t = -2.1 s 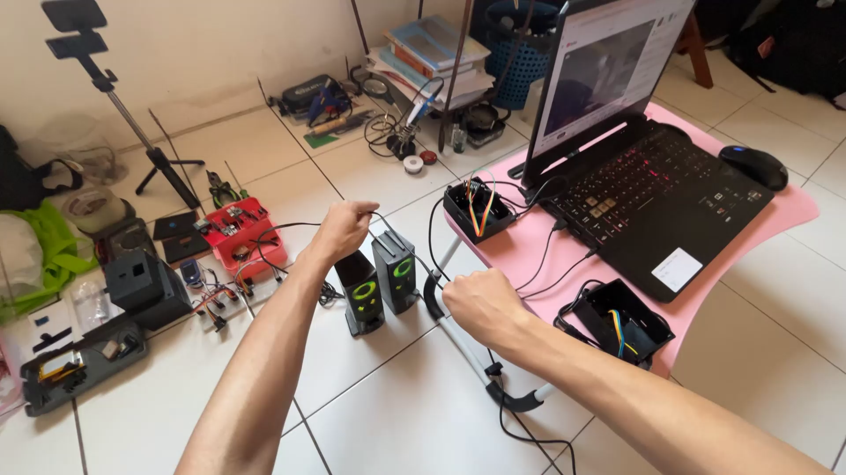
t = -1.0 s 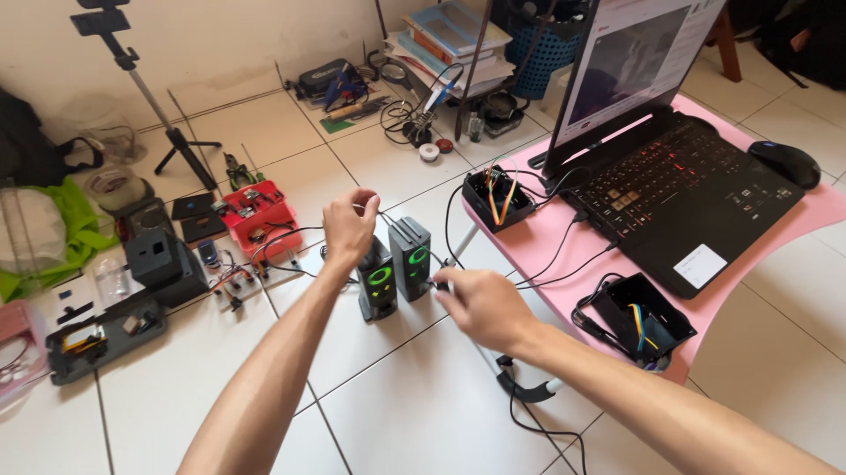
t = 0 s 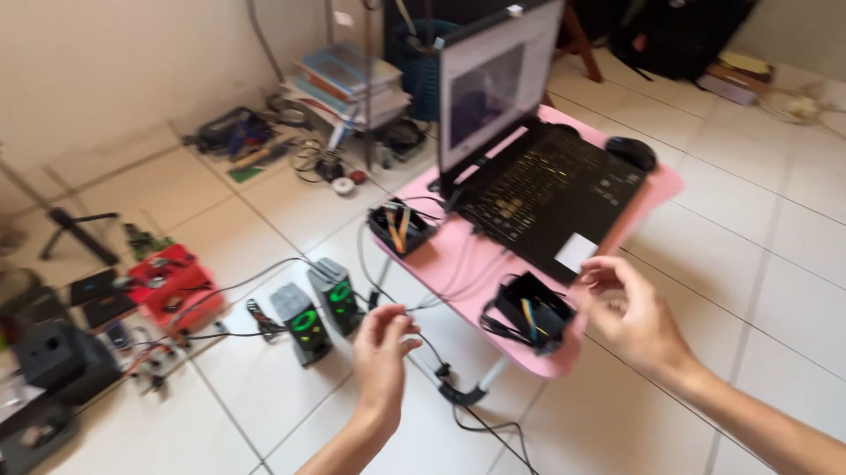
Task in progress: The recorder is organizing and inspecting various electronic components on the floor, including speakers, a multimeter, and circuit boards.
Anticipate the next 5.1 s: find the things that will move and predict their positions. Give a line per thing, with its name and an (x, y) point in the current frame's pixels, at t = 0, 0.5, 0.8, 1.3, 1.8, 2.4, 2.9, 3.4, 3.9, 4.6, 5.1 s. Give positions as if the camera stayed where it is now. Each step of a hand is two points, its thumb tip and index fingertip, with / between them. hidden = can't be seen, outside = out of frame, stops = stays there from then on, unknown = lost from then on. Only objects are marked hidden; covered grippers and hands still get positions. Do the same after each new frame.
black open box with yellow and blue wires: (533, 310) (532, 312) (528, 311) (521, 288) stops
left hand: (401, 317)/(404, 310) (514, 348)/(484, 279) (515, 349)/(487, 282) (455, 274)/(463, 252) (514, 106)/(536, 102) unknown
right hand: (580, 289)/(581, 277) (541, 369)/(561, 292) (543, 355)/(555, 287) (631, 270)/(610, 238) (785, 126)/(701, 126) unknown

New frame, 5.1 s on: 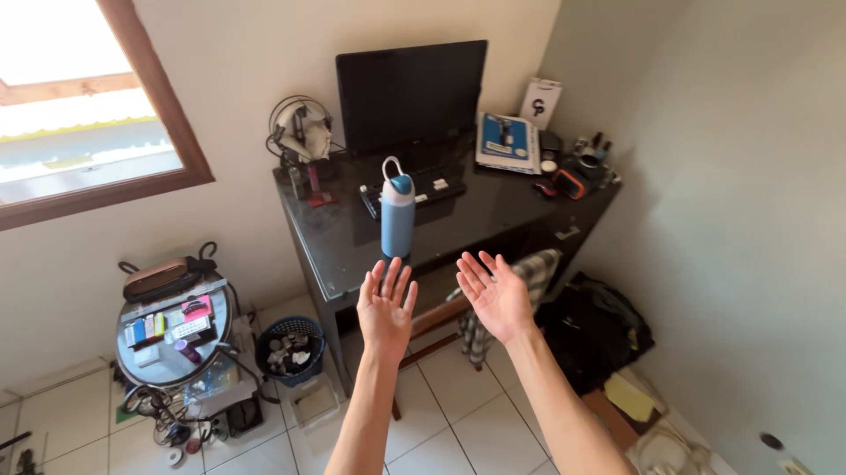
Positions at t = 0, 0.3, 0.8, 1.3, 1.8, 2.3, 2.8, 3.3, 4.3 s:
blue water bottle: (397, 216) (397, 216) (388, 187) (348, 210) (349, 395) (370, 440) (356, 446) (355, 455) (351, 472)
left hand: (367, 276)/(382, 262) (377, 237)/(383, 233) (406, 180)/(368, 168) (372, 171)/(330, 177) (382, 376)/(328, 394) outside outside outside outside
right hand: (502, 256)/(481, 256) (443, 222)/(445, 210) (393, 208)/(381, 181) (358, 220)/(355, 204) (330, 364)/(330, 381) (358, 408)/(363, 418) (350, 425)/(355, 432) (348, 436)/(356, 441) (344, 425)/(340, 434)

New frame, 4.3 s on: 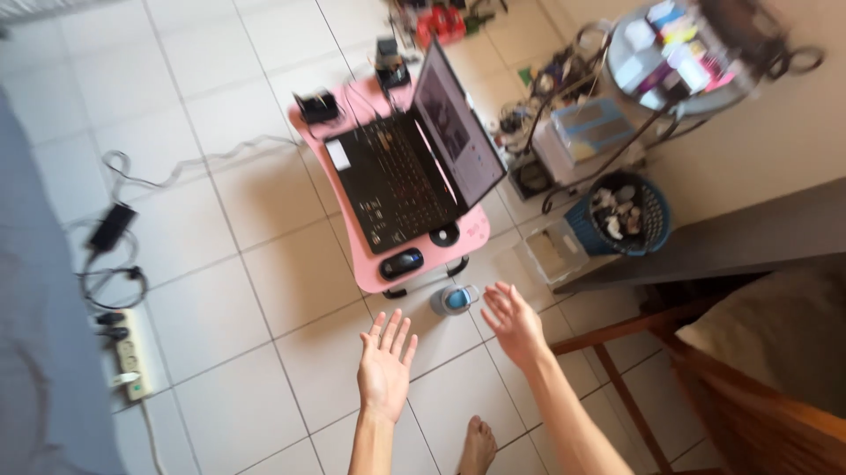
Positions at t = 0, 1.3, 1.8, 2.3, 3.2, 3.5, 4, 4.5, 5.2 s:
black enclosure tray with yellow battery: hidden outside outside outside outside outside outside (375, 10) (325, 59)
left hand: (360, 332)/(383, 312) outside outside outside outside outside outside (361, 8)/(364, 13) (317, 43)/(321, 44)
right hand: (513, 289)/(498, 283) outside outside outside outside (371, 5)/(371, 6) (388, 16)/(391, 25) (376, 28)/(374, 29) (310, 74)/(308, 73)

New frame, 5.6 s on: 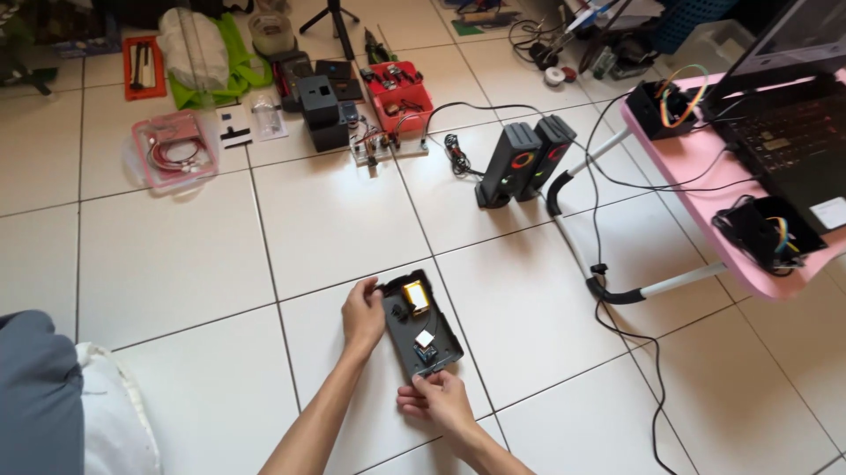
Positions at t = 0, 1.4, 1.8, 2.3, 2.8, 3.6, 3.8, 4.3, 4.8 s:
black enclosure tray with yellow battery: (419, 325) (396, 314) stops
small breadboard with red and black wires: (371, 149) (371, 149) (371, 149) (359, 152) (368, 187) (474, 268) (462, 276) (456, 287) (454, 287)
small breadboard with orange and white wires: (410, 145) (410, 145) (393, 145) (397, 147) (437, 230) (510, 286) (504, 285) (490, 277) (482, 279)
left hand: (374, 289)/(374, 279) (337, 209)/(323, 185) (350, 174)/(334, 162) (358, 175)/(334, 150) (358, 209)/(341, 185) (454, 273)/(470, 246) (437, 267)/(470, 239) (436, 273)/(444, 268) (433, 274)/(444, 273)
right hand: (419, 374)/(419, 384) (387, 177)/(411, 164) (381, 159)/(421, 139) (384, 163)/(418, 141) (427, 246)/(460, 221) (512, 312)/(530, 261) (509, 309)/(515, 253) (500, 297)/(494, 246) (492, 302)/(485, 252)

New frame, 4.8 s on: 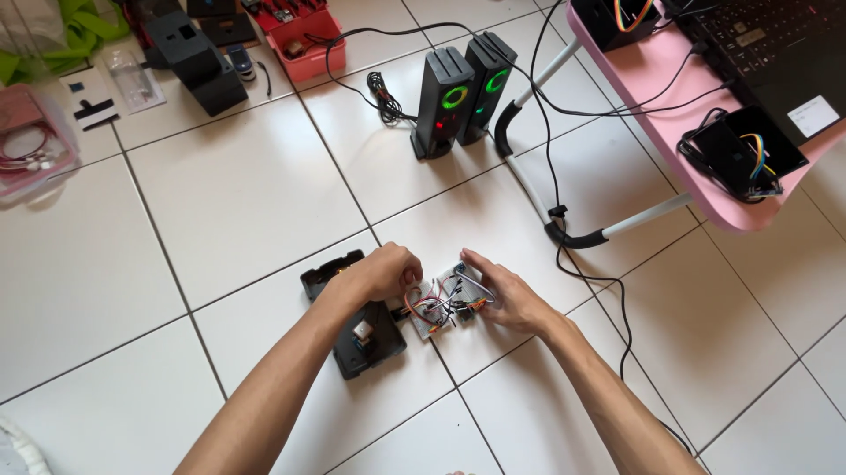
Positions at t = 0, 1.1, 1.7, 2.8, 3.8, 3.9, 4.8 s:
small breadboard with red and black wires: (427, 309) (394, 322) hidden hidden hidden hidden hidden
small breadboard with orange and white wires: (463, 290) (432, 310) hidden hidden hidden hidden hidden
clear pink-rimmed container of wires: (29, 142) (29, 142) (29, 142) (33, 227) (144, 347) stops
white card with taped components: (89, 100) (89, 100) (89, 100) (89, 100) (89, 100) (89, 100) (79, 157)
white card with black tape stripe: (136, 84) (136, 84) (136, 84) (136, 84) (136, 84) (136, 84) (113, 131)
left hand: (400, 285)/(414, 282) (308, 247)/(290, 225) (63, 282)/(82, 271) outside outside outside (65, 196)/(44, 172)
right hand: (478, 314)/(464, 252) (369, 352)/(373, 350) (135, 242)/(141, 243) (74, 200)/(83, 209) (143, 252)/(167, 262) (134, 225)/(167, 241) (87, 168)/(95, 151)

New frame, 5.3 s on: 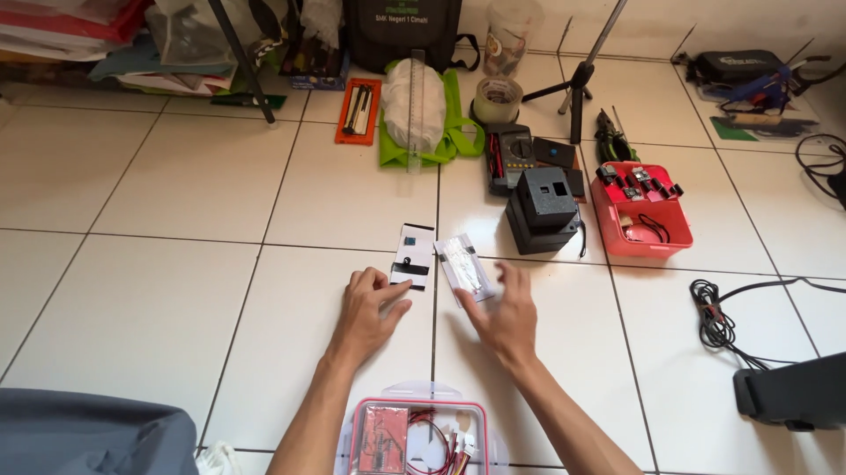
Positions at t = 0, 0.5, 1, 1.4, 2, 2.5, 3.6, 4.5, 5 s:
white card with taped components: (412, 257) (419, 261) (416, 261) (418, 284) (401, 286) (406, 292) outside outside outside
white card with black tape stripe: (464, 270) (466, 277) (464, 264) (478, 283) (436, 280) (454, 297) outside outside outside
small clear plastic packet: (463, 265) (463, 217) (461, 187) stops
left hand: (407, 304)/(408, 279) (415, 302)/(406, 282) (421, 290)/(390, 256) (401, 309)/(400, 272) (400, 311)/(379, 278) (388, 300)/(382, 286) outside outside outside
right hand: (461, 289)/(495, 266) (468, 217)/(472, 222) (453, 278)/(492, 247) (475, 283)/(494, 260) (438, 283)/(449, 279) (453, 296)/(456, 298) outside outside outside

